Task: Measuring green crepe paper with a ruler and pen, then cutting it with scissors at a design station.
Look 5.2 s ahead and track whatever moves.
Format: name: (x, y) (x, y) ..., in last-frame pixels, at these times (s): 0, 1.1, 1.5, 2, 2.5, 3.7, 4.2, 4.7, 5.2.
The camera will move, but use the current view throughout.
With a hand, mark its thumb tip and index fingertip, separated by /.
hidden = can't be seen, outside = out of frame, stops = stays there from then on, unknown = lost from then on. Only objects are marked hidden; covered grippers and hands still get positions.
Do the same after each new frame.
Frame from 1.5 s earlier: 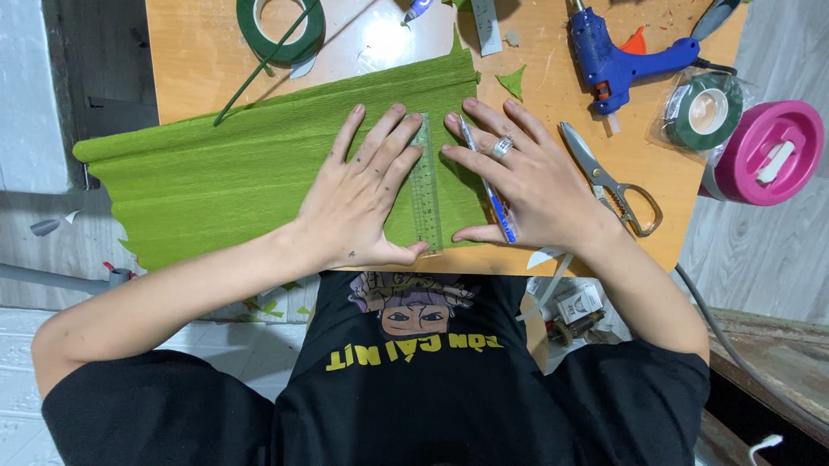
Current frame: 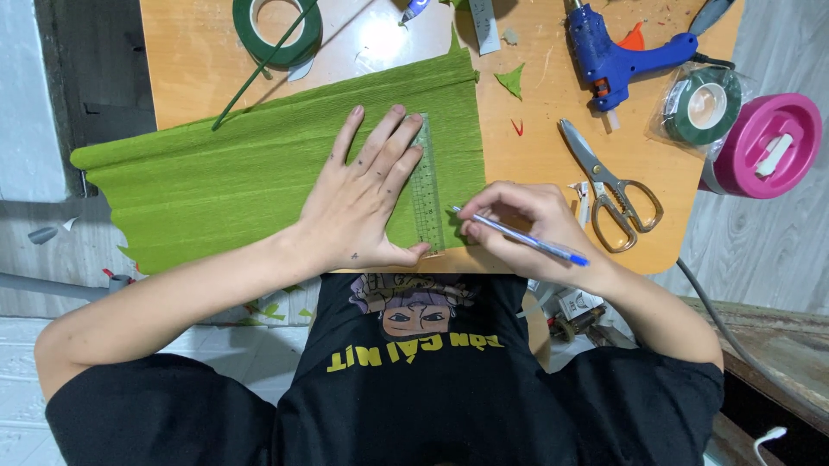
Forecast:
blue ballpoint pen: (521, 237) (498, 246) (495, 245) (505, 275) (498, 262) (496, 274) (505, 231) (488, 219) (487, 212)
right hand: (463, 230)/(457, 217) (451, 235)/(446, 221) (449, 235)/(446, 219) (458, 262)/(450, 252) (453, 252)/(448, 230) (459, 256)/(448, 239) (458, 219)/(452, 203) (447, 209)/(438, 192) (454, 199)/(442, 175)

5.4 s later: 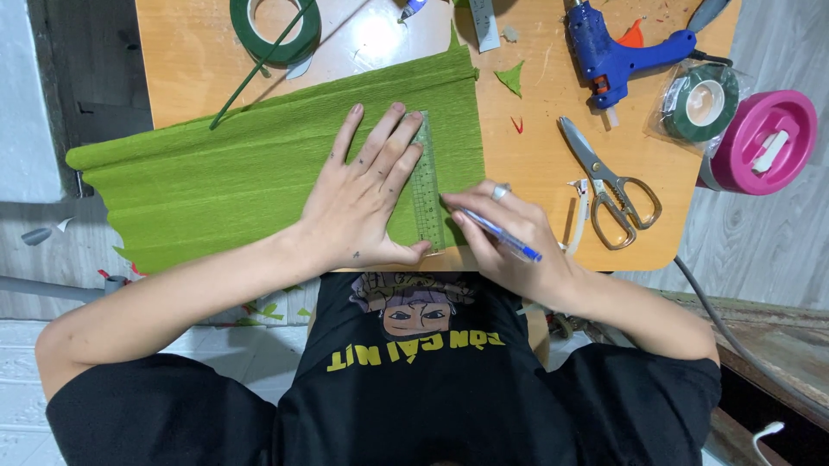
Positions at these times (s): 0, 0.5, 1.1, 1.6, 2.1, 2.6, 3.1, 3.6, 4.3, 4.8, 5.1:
green crepe paper sheet: (285, 175) (285, 174) (284, 175) (283, 175) (282, 176) (284, 175) (284, 176) (284, 175) (284, 193) stops
clear plastic ruler: (425, 183) (426, 183) (425, 183) (424, 184) (425, 184) (426, 183) (425, 183) (426, 184) (413, 191) (413, 169) (414, 169)
blue ballpoint pen: (492, 229) (513, 234) (488, 183) (492, 264) (495, 168) (485, 152) (488, 192) (519, 253) (483, 227) (476, 227) (479, 220)
left hand: (436, 248)/(426, 132) (437, 249)/(428, 133) (434, 248)/(428, 132) (436, 248)/(426, 133) (435, 249)/(423, 132) (435, 249)/(423, 132) (436, 248)/(425, 130) (437, 250)/(428, 134) (427, 231)/(409, 140) (425, 214)/(408, 122) (428, 211)/(415, 111)
right hand: (456, 218)/(443, 197) (465, 224)/(456, 207) (453, 172)/(437, 148) (462, 255)/(444, 232) (455, 158)/(445, 131) (448, 141)/(436, 119) (452, 187)/(438, 163) (472, 244)/(451, 223) (446, 225)/(444, 198) (436, 256)/(439, 192) (437, 266)/(443, 183)

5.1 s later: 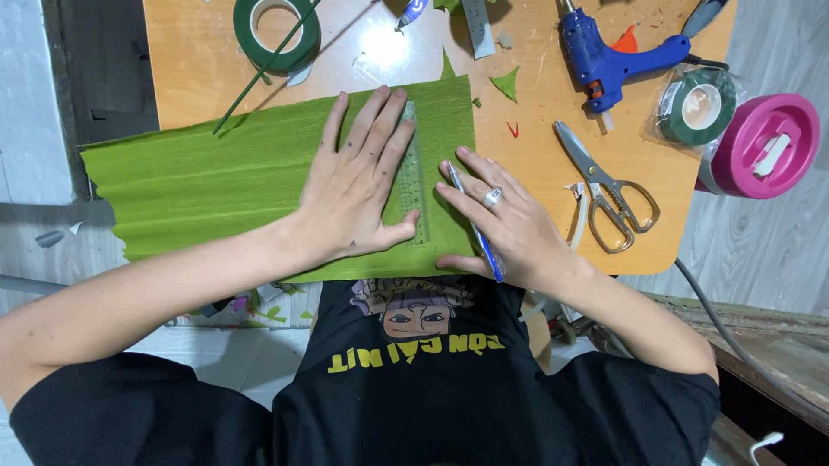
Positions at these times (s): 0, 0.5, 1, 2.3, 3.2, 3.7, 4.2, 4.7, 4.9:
clear plastic ruler: (411, 172) (411, 171) (413, 166) (417, 163) (414, 153) stops
left hand: (424, 213)/(411, 115) (427, 212)/(410, 108) (428, 204)/(411, 109) (429, 204)/(415, 108) (429, 201)/(410, 100) stops

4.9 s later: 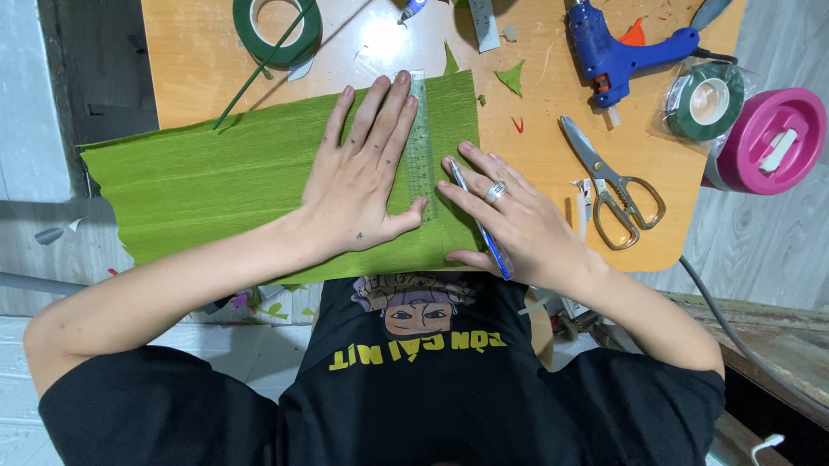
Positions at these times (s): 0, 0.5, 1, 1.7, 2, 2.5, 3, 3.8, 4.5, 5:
blue ballpoint pen: (478, 217) (499, 190) (479, 115) (465, 141) (475, 192) (488, 180) (471, 143) (472, 142) (458, 130) (463, 144)
right hand: (443, 261)/(439, 183) (476, 202)/(460, 142) (458, 107)/(441, 86) (443, 132)/(430, 108) (454, 184)/(435, 167) (466, 171)/(449, 151) (451, 143)/(437, 107) (452, 140)/(440, 107) (440, 129)/(429, 92) (443, 143)/(430, 113)

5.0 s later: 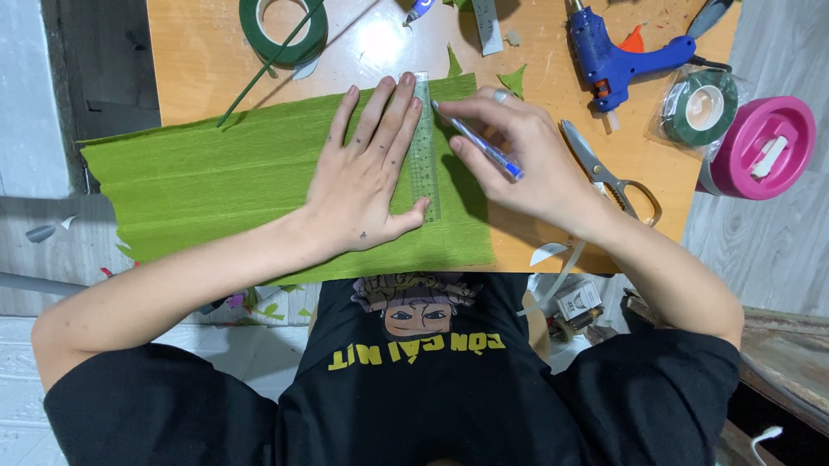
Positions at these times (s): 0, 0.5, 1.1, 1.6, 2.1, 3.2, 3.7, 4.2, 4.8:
green crepe paper sheet: (290, 192) (288, 191) (292, 195) (293, 199) (288, 219) (346, 162) (396, 133) (390, 126) (394, 123)
clear plastic ruler: (424, 148) (419, 150) (423, 165) (473, 140) (509, 148) stops
blue ballpoint pen: (478, 141) (535, 195) (533, 193) (598, 277) stops
left hand: (435, 200)/(419, 95) (437, 203)/(409, 96) (419, 198)/(410, 130) (419, 197)/(404, 131) (391, 215)/(389, 144) (454, 169)/(489, 73) (523, 300)/(521, 277) (465, 190)/(472, 215) (454, 195)/(460, 205)
right hand: (450, 142)/(437, 113) (496, 194)/(473, 177) (561, 240)/(518, 159) (455, 232)/(463, 198) (504, 305)/(498, 284) (499, 171)/(559, 48) (543, 121)/(566, 40) (559, 137)/(599, 49) (550, 131)/(606, 78)

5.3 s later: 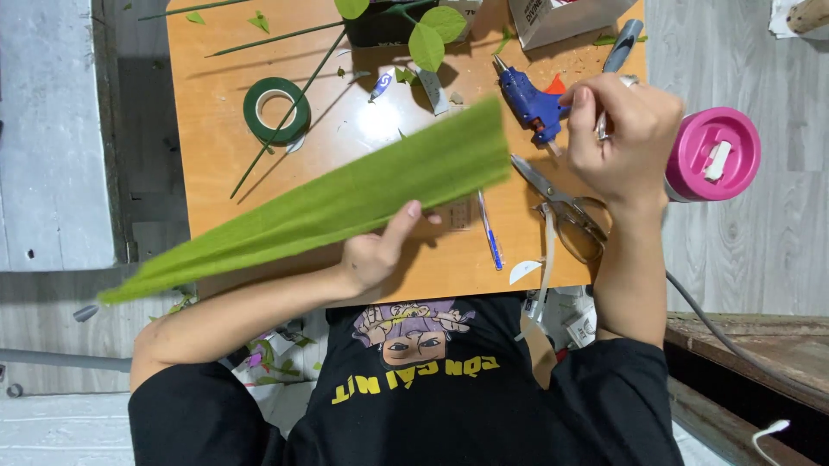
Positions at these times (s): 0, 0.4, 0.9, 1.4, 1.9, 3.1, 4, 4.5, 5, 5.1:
green crepe paper sheet: (330, 211) (361, 283) (351, 168) (311, 194) (310, 199) (367, 216) (329, 207) (338, 191) (330, 190) (327, 188)
metal scissors: (556, 197) (556, 197) (552, 192) (556, 195) (549, 201) (622, 163) (528, 175) (562, 166) (575, 167) (571, 186)
left hand: (418, 224)/(433, 214) (427, 253)/(435, 220) (408, 189)/(411, 197) (420, 193)/(414, 157) (409, 179)/(398, 176) (391, 169)/(391, 188) (394, 135)/(384, 137) (445, 296)/(444, 287) (447, 216)/(451, 230) (443, 214)/(447, 231)
right hand: (585, 88)/(566, 109) (609, 86)/(602, 109) (577, 246)/(592, 228) (598, 251)/(602, 235) (589, 255)/(595, 234) (519, 249)/(552, 191) (464, 253)/(485, 220) (479, 220)/(494, 186) (480, 221)/(506, 203) (483, 232)/(506, 226)

